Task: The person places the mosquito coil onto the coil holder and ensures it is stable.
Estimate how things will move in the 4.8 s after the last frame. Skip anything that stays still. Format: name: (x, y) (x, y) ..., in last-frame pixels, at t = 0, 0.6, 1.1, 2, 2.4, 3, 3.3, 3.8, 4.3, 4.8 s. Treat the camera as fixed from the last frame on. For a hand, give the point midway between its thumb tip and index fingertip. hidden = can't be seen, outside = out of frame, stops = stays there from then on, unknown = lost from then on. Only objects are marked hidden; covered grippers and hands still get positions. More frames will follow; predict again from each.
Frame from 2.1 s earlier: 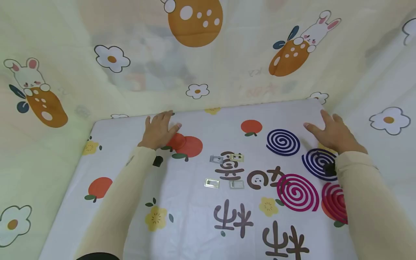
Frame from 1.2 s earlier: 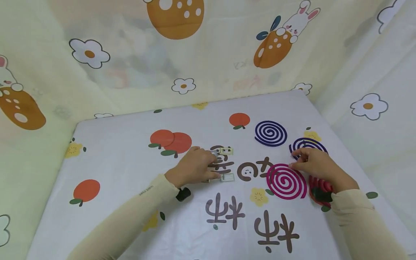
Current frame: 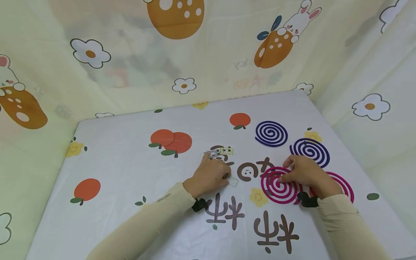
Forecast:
pink mosquito coil: (281, 185) (276, 184) (266, 180) (247, 176) (242, 175) (241, 179) stops
left hand: (234, 177) (237, 181) (236, 189) (240, 193) (243, 194) stops
right hand: (286, 173) (278, 170) (272, 166) (255, 163) (250, 163) (249, 167) (249, 168) (246, 167) stops

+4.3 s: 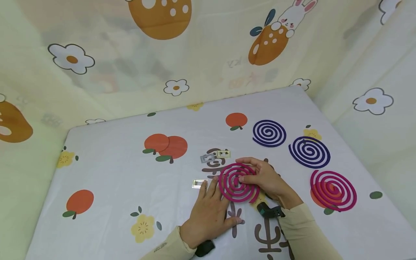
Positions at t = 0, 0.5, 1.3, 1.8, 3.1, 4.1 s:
right hand: (243, 168) (243, 169) (243, 169) (243, 169) (243, 169) (252, 181)

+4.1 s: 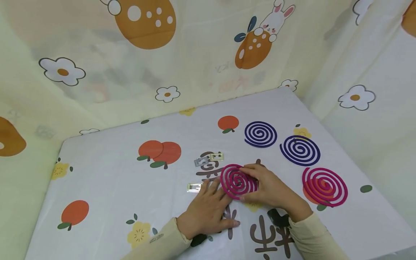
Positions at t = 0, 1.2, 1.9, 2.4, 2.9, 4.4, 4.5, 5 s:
pink mosquito coil: (239, 181) (250, 176) (257, 173) (261, 171) stops
left hand: (244, 201) (256, 194) (262, 191) unknown
right hand: (245, 181) (254, 179) (260, 176) (264, 173) (266, 172) (324, 166) (330, 168) (333, 175)

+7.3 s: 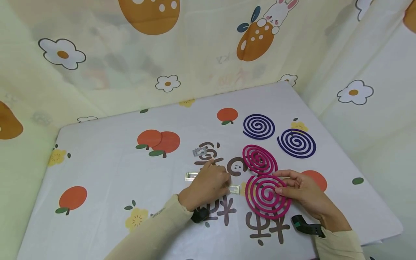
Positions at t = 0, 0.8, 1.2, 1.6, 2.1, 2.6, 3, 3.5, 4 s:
pink mosquito coil: (268, 196) (252, 195) (246, 195) (242, 198) (234, 197) (229, 198) (228, 197) stops
shiny metal coil holder: (233, 189) (232, 194) (231, 195) (231, 197) (231, 199) (229, 199) stops
left hand: (234, 187) (233, 192) (229, 199) (229, 201) (232, 204) (233, 209) stops
right hand: (278, 181) (263, 179) (257, 179) (254, 182) (245, 182) (240, 182) (238, 181) stops

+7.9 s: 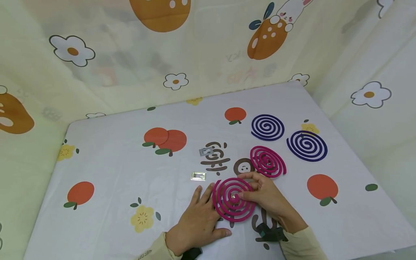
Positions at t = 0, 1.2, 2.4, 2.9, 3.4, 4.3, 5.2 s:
pink mosquito coil: (234, 199) (234, 197) (233, 198) (232, 199) (236, 199) (244, 200) (296, 201)
shiny metal coil holder: (233, 198) hidden (233, 197) (233, 198) (236, 199) (243, 200) (297, 202)
right hand: (243, 183) (243, 182) (243, 183) (244, 185) (247, 189) (258, 188) (310, 189)

